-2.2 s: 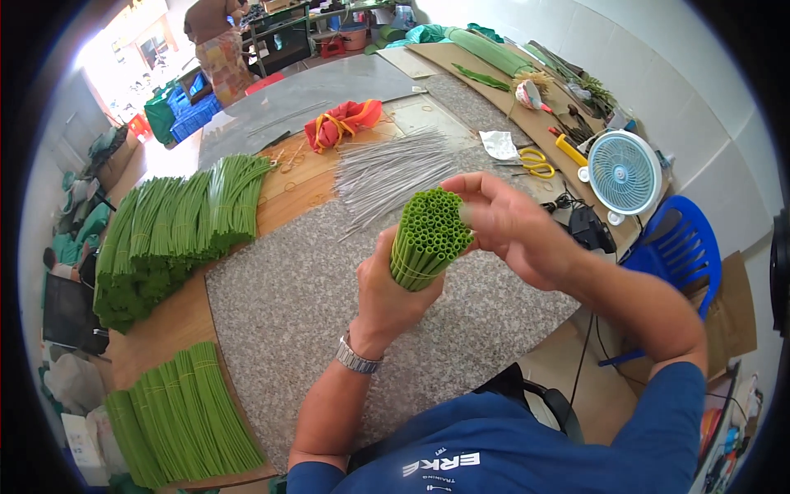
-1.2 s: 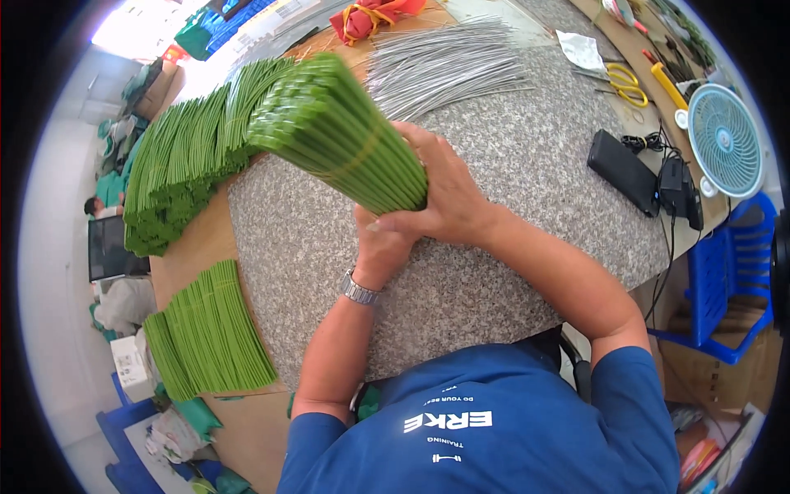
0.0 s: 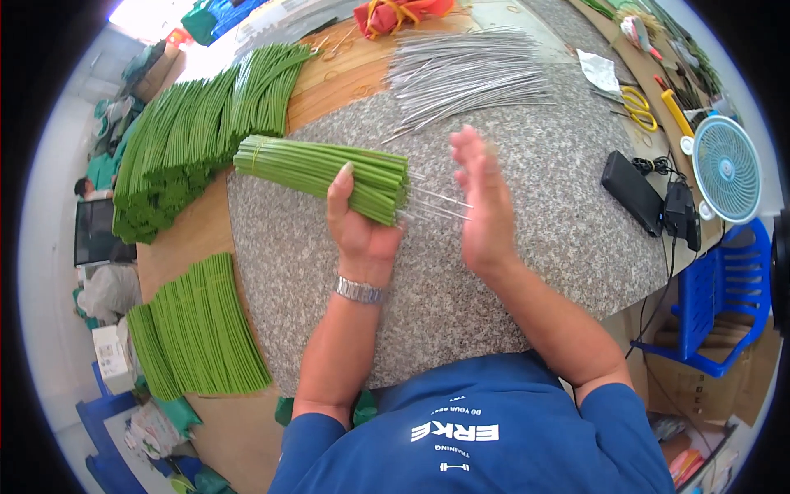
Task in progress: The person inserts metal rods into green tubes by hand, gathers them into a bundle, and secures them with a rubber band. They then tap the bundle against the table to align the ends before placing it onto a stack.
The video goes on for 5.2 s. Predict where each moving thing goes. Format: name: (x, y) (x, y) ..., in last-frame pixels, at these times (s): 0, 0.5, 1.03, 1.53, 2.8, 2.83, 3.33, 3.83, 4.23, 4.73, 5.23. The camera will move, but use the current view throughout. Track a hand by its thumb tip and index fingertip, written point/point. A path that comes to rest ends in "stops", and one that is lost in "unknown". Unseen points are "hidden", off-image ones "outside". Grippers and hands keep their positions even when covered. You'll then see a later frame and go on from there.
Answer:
banded bundle of green tubes: (323, 173) (298, 184) (180, 318) (165, 339) hidden hidden (167, 346) stops
banded bundle of green tubes: (251, 93) (251, 93) (251, 93) (251, 93) (251, 93) (251, 93) (245, 98) (238, 96) (266, 120) (394, 208) (384, 213)
left hand: (337, 172)/(356, 153) (338, 180)/(355, 160) (203, 331)/(214, 312) (185, 359)/(157, 356) (167, 301)/(139, 288) (173, 278)/(145, 264) (262, 106)/(242, 119) (249, 92)/(250, 96) (265, 145)/(280, 134) (403, 272)/(414, 226) (356, 249)/(335, 196)
right hand: (490, 142)/(463, 122) (410, 126)/(387, 99) (431, 147)/(426, 123) (436, 163)/(430, 132) (387, 194)/(380, 174) (394, 193)/(387, 176) (392, 214)/(377, 196) (392, 216)/(377, 199) (395, 196)/(382, 174) (398, 177)/(381, 157) (477, 184)/(493, 143)

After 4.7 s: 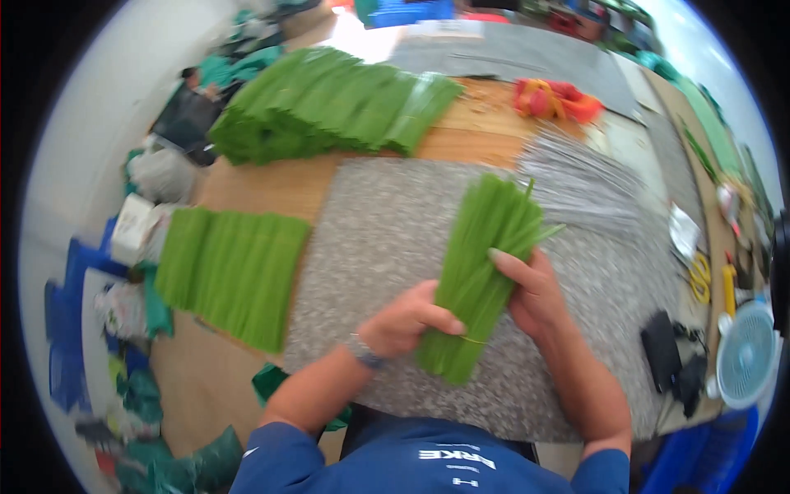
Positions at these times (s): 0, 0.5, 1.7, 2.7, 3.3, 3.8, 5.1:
banded bundle of green tubes: (481, 278) (464, 274) (434, 267) (429, 258) stops
thin metal rod: hidden hidden hidden hidden (575, 264) (561, 347) (549, 357)
left hand: (458, 330)/(483, 298) (426, 289)/(433, 237) (450, 318)/(448, 231) (462, 355)/(456, 263) (473, 345)/(461, 259) (468, 377)/(466, 290) (462, 380)/(463, 294)
right hand: (496, 255)/(488, 229) (549, 291)/(575, 263) (561, 235)/(570, 205) (572, 253)/(574, 238) (583, 256)/(583, 256) (550, 352)/(546, 335) (535, 366)/(531, 348)

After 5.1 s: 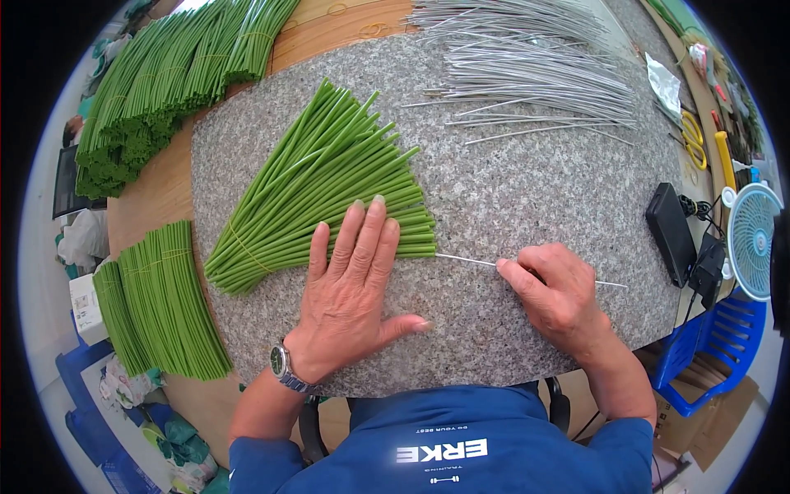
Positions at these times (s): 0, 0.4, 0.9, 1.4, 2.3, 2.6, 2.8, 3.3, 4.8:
thin metal rod: (531, 268) (532, 271) (518, 275) (506, 283) stops
thin metal rod: (549, 127) (549, 127) (549, 127) (550, 136) (534, 256) (531, 256) (523, 261) (489, 269) (489, 269)
left hand: (428, 328)/(386, 221) (426, 326)/(385, 220) (425, 329)/(385, 228) (413, 331)/(411, 282) (407, 328)/(406, 269) (407, 330)/(405, 268) (411, 332)/(409, 267) (413, 336)/(412, 279) (417, 331)/(406, 265)
right hand: (517, 285)/(503, 266) (516, 288)/(503, 269) (467, 292)/(461, 277) (521, 152)/(527, 144) (505, 264)/(496, 251) (501, 272)/(493, 254) (494, 276)/(488, 259) (489, 236)/(471, 225) (526, 245)/(529, 244)

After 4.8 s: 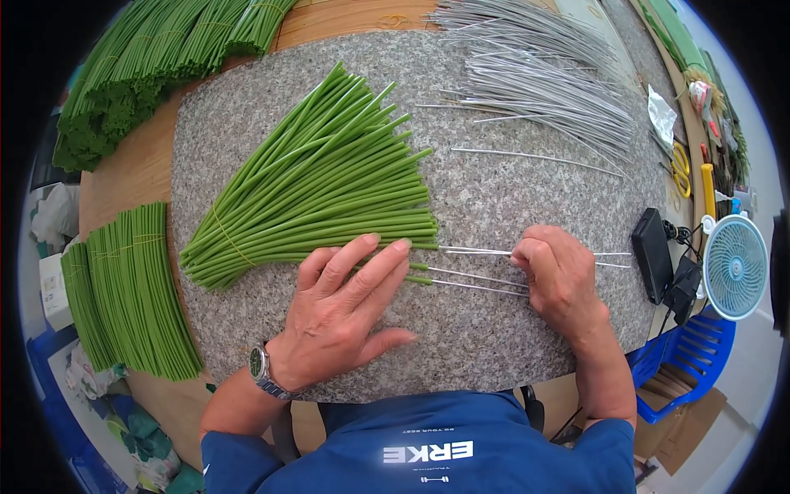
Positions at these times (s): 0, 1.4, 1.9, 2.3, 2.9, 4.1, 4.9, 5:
thin metal rod: (535, 257) (507, 279) stops
thin metal rod: (536, 252) (532, 266) (516, 267) (511, 276) stops
thin metal rod: (538, 156) (538, 156) (538, 156) (542, 156) (533, 253) hidden (528, 256) (529, 256)
right hand: (518, 256)/(523, 256) (511, 273)/(498, 253) (485, 274)/(468, 251) (518, 165)/(526, 151) (509, 252)/(523, 252) unknown

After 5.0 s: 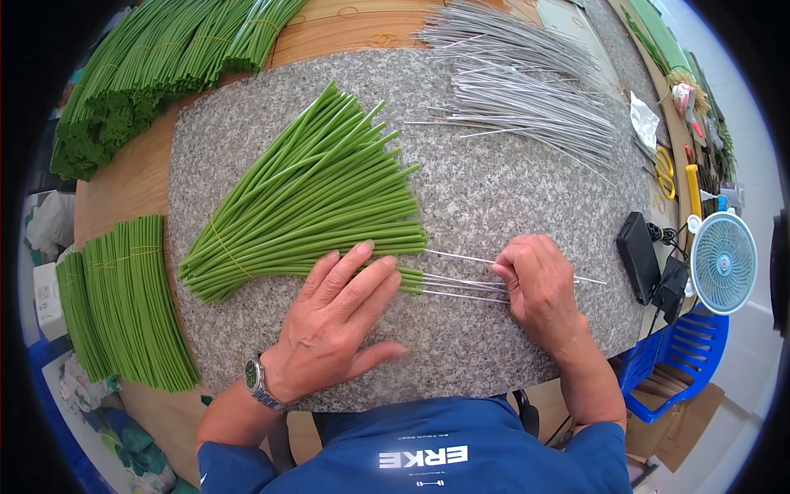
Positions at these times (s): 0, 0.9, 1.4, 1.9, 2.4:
thin metal rod: (516, 264) (506, 262) (497, 262) stops
small bunch of metal rods: hidden hidden (539, 136) (532, 140) (515, 186)
right hand: (493, 266)/(506, 266) (455, 274)/(453, 265) (527, 145)/(530, 121) (537, 140)/(547, 143) (505, 184)/(521, 186)

